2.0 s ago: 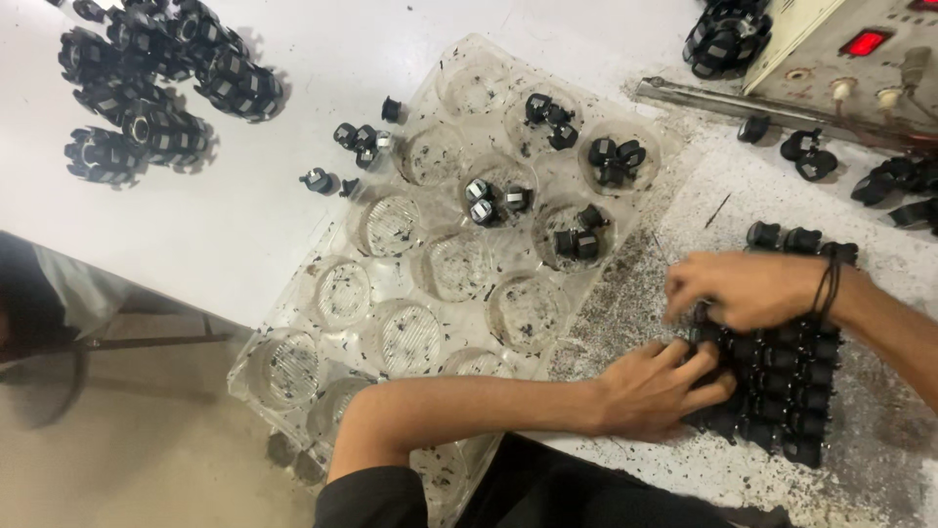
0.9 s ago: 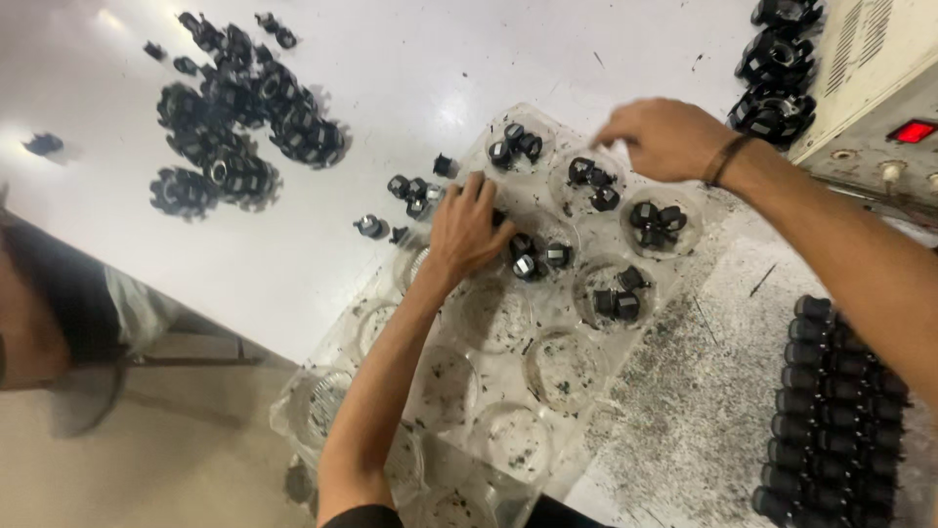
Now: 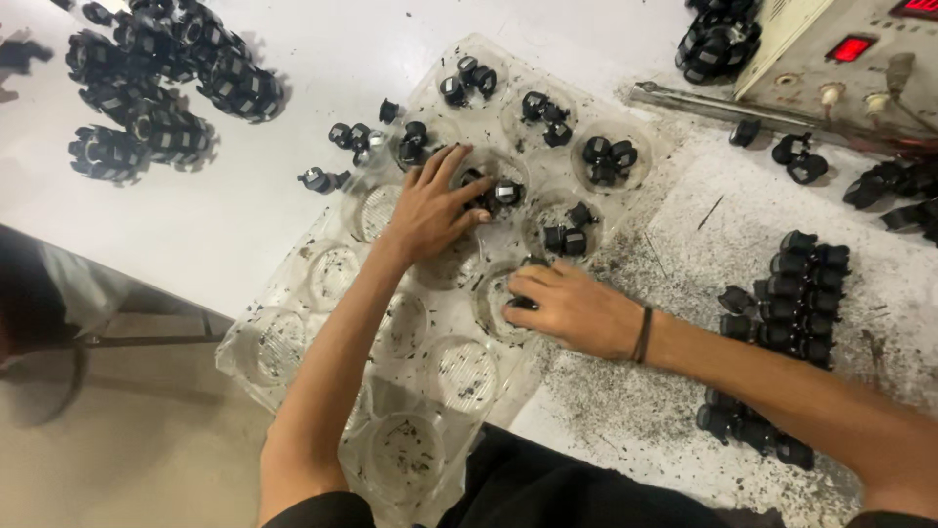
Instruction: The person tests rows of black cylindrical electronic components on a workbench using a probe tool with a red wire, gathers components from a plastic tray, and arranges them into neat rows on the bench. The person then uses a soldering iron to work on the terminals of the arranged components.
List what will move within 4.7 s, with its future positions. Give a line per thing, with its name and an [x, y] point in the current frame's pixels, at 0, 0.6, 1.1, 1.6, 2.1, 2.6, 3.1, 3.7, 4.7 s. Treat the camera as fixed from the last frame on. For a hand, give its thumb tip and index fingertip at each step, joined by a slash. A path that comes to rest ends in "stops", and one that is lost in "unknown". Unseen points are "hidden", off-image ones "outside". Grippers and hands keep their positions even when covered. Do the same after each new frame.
clear plastic tray: [447, 260] [466, 225] [466, 225] [466, 225] [456, 220] [486, 142] [499, 126] stops
bunch of three black components: [525, 290] [528, 265] stops
bunch of three black components: [736, 320] [719, 301] [495, 127] stops
bunch of three black components: hidden [722, 401] [723, 406] [426, 185] [392, 186] [406, 154] [423, 115] stops
bunch of three black components: hidden hidden hidden [775, 256] [487, 335] [560, 231] stops
bunch of three black components: hidden hidden hidden hidden [768, 329] [773, 340] [627, 275] [535, 307] [535, 307]
bunch of three black components: hidden hidden hidden hidden hidden hidden [835, 272] [605, 230] [471, 197]
bunch of three black components: hidden hidden hidden hidden hidden [755, 406] [755, 406] [759, 411] [460, 276]
left hand: [489, 214]/[490, 178] [543, 213]/[547, 187] [732, 457]/[768, 409] [479, 197]/[450, 171] [440, 193]/[408, 184] [460, 109]/[430, 99] [626, 289]/[621, 254] [761, 461]/[792, 412] [786, 498]/[840, 451]
right hand: [554, 314]/[523, 310] [716, 318]/[677, 304] [622, 235]/[587, 235] [774, 275]/[739, 259] [534, 350]/[492, 352] [793, 362]/[749, 354] [665, 291]/[619, 292] [611, 248]/[583, 228] [708, 277]/[689, 255]

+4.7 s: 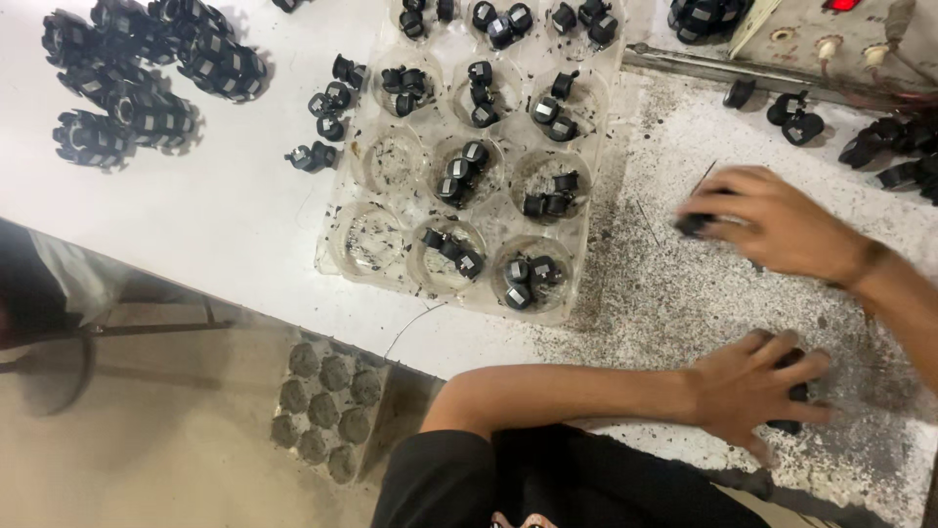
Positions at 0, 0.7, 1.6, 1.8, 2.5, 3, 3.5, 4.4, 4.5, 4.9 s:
clear plastic tray: [482, 97] [478, 88] outside outside stops
bunch of three black components: [421, 15] [420, 5] outside outside outside outside hidden hidden hidden hidden
bunch of three black components: [554, 109] [550, 102] outside outside outside outside hidden hidden hidden hidden
bunch of three black components: [482, 94] [480, 91] outside outside outside outside hidden hidden hidden hidden
bunch of three black components: [551, 198] [546, 188] outside outside outside outside hidden hidden hidden hidden
bunch of three black components: [528, 280] [528, 250] [580, 1] outside outside outside hidden hidden hidden hidden
bunch of three black components: [462, 172] [463, 172] outside outside outside outside hidden hidden hidden hidden
bunch of three black components: [453, 252] [451, 251] [494, 4] outside outside outside hidden hidden hidden hidden
bunch of three black components: [703, 217] [389, 157] outside outside outside outside hidden hidden hidden hidden
bunch of three black components: [788, 393] [370, 232] outside outside outside outside hidden hidden hidden hidden
heap of black components: hidden outside outside outside outside [279, 13] [356, 92] [771, 189] [770, 190] [819, 202]
left hand: [778, 457]/[831, 411] [417, 265]/[390, 224] [470, 69]/outside [355, 105]/[302, 80] outside [315, 26]/outside [381, 58]/[375, 30] [753, 127]/[760, 82] [770, 137]/[781, 94] [698, 152]/[719, 135]
right hand: [702, 243]/[682, 223] [485, 319]/[482, 247] [531, 69]/[538, 16] [514, 112]/[521, 74] [515, 113]/[518, 86] outside [375, 58]/[364, 28] [855, 145]/[893, 117] [841, 142]/[875, 117] [607, 276]/[624, 232]

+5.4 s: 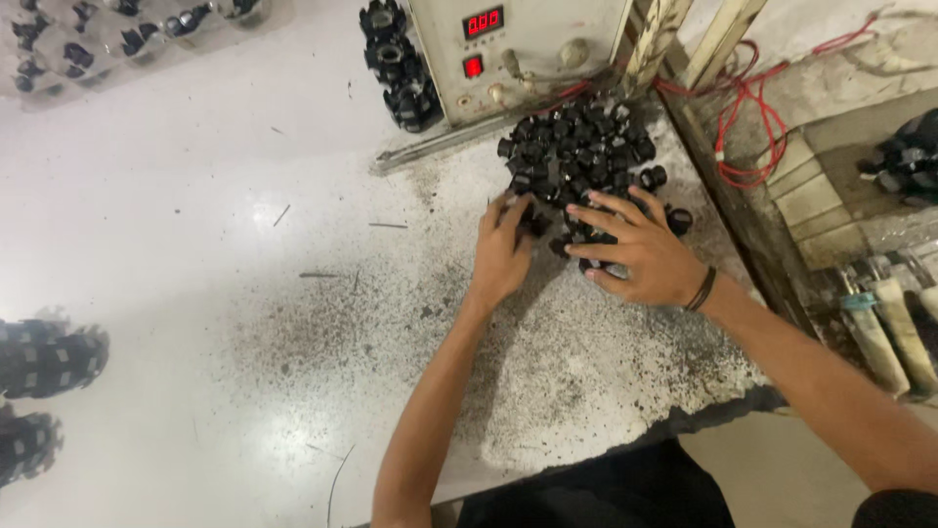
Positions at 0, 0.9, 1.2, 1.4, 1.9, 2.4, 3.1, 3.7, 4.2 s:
black cylindrical component: [533, 223] [486, 261] [497, 261] [492, 266] [500, 266] [497, 257] [489, 258] stops
black cylindrical component: hidden [530, 288] [518, 303] [502, 285] [505, 284] [508, 280] [500, 280] stops
black cylindrical component: hidden hidden hidden hidden hidden [547, 204] [535, 285] [506, 295] [500, 294]
black cylindrical component: hidden hidden hidden hidden hidden hidden hidden [547, 241] [540, 290]
left hand: [525, 230]/[529, 192] [495, 271]/[494, 243] [501, 273]/[497, 244] [497, 273]/[508, 245] [498, 271]/[514, 252] [515, 298]/[513, 263] [502, 290]/[516, 259] [511, 300]/[516, 256] [506, 317]/[513, 255]
right hand: [587, 274]/[571, 253] [540, 297]/[539, 282] [527, 310]/[526, 296] [514, 295]/[516, 285] [515, 291]/[520, 286] [554, 223]/[538, 206] [553, 297]/[539, 278] [540, 273]/[543, 258] [556, 289]/[548, 276]

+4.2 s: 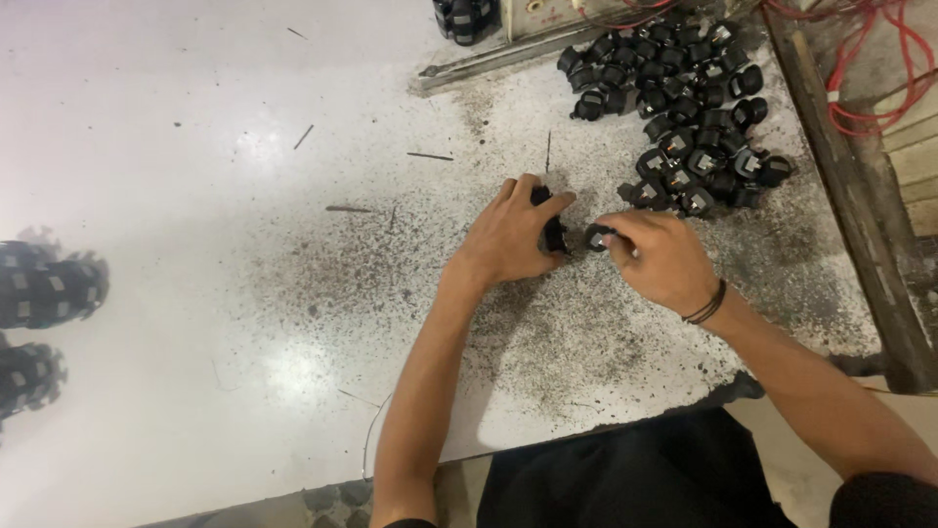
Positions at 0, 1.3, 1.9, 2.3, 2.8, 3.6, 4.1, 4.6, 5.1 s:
black cylindrical component: [541, 197] [535, 195] [540, 196] [540, 196] [540, 196] [540, 196] [540, 196] [540, 196] [530, 174]
black cylindrical component: [598, 238] [557, 256] stops
black cylindrical component: hidden hidden [604, 303] [574, 307] [575, 304] [570, 291] stops
black cylindrical component: hidden hidden hidden hidden [640, 260] [580, 330] [579, 332] [581, 333] [573, 308]
black cylindrical component: hidden hidden hidden hidden [669, 226] [658, 245] [583, 357] [586, 356] [578, 332]
black cylindrical component: hidden hidden hidden hidden hidden [703, 221] [703, 221] [643, 221] [583, 355]
left hand: [556, 265]/[570, 197] [555, 274]/[561, 199] [561, 287]/[560, 264] [560, 292]/[563, 282] [565, 327]/[573, 311] [568, 340]/[572, 327] [566, 351]/[576, 338] [572, 343]/[567, 327] [526, 181]/[525, 160]
right hand: [615, 238]/[606, 223] [573, 289]/[584, 290] [609, 306]/[611, 299] [625, 263]/[628, 250] [662, 270]/[638, 252] [671, 264]/[670, 253] [621, 311]/[637, 299] [640, 220]/[643, 209] [579, 145]/[560, 134]

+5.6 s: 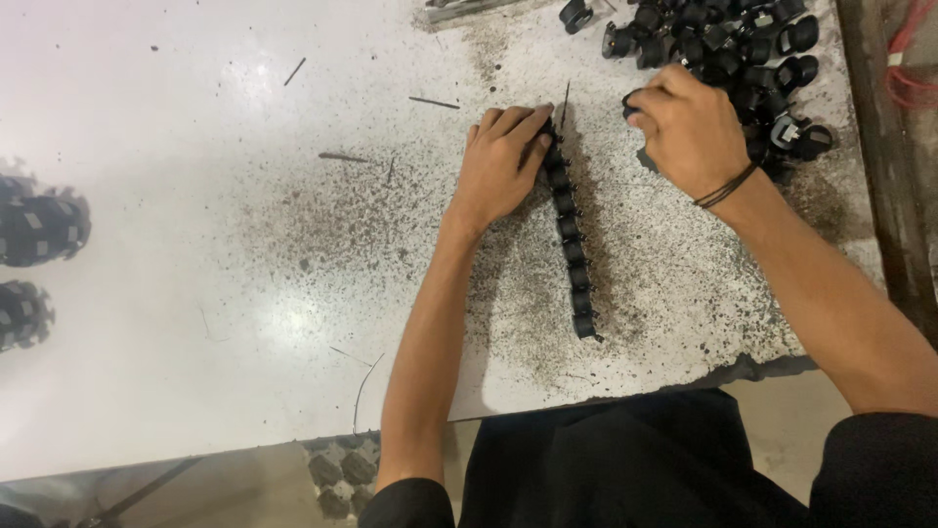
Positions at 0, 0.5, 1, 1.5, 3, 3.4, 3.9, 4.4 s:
black cylindrical component: [633, 106] [571, 117] [578, 124] [578, 116] [580, 126] stops
black cylindrical component: hidden [607, 22] [598, 168] [584, 143] [587, 154] stops
black cylindrical component: hidden hidden hidden [644, 95] [592, 180] [591, 184] [599, 174] [599, 174]
black cylindrical component: hidden hidden hidden hidden [690, 127] [604, 223] [605, 223] [602, 199]
black cylindrical component: hidden hidden hidden hidden hidden [724, 133] [688, 178] [610, 248]
left hand: [542, 142]/[548, 109] [544, 135]/[549, 103] [571, 130]/[587, 104] [579, 159]/[600, 119] [596, 206]/[613, 114] [588, 212]/[604, 125] [601, 220]/[604, 188] [600, 232]/[604, 225]
right hand: [630, 117]/[638, 110] [624, 65]/[601, 53] [598, 185]/[607, 164] [628, 109]/[651, 86] [689, 146]/[691, 137] [613, 222]/[622, 225] [702, 204]/[691, 179] [647, 242]/[651, 231]

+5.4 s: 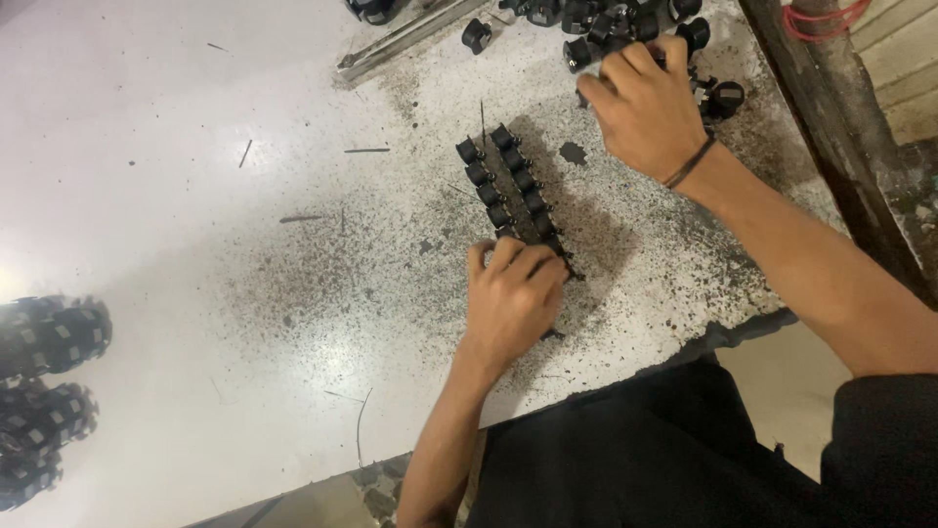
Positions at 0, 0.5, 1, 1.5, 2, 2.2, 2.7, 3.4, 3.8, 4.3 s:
black cylindrical component: [589, 91] [594, 123] [576, 295] stops
black cylindrical component: hidden hidden hidden hidden hidden [576, 55] [608, 323] [582, 312] stops
black cylindrical component: hidden hidden hidden hidden hidden hidden hidden [610, 49] [536, 116] [531, 110]
black cylindrical component: hidden hidden hidden hidden hidden hidden hidden hidden [650, 76] [582, 127]
left hand: [558, 275]/[559, 263] [561, 285]/[565, 272] [563, 283]/[564, 277] [501, 139]/[503, 110] [501, 140]/[507, 108] [509, 152]/[510, 124] [572, 301]/[571, 290] [543, 254]/[540, 247] [502, 137]/[507, 111] [515, 124]/[519, 90]
right hand: [600, 101]/[585, 83] [620, 139]/[606, 111] [592, 310]/[596, 296] [595, 311]/[574, 279] [590, 223]/[568, 198] [597, 79]/[573, 59] [614, 315]/[619, 310] [624, 78]/[615, 54] [548, 121]/[562, 118] [609, 109]/[587, 107]

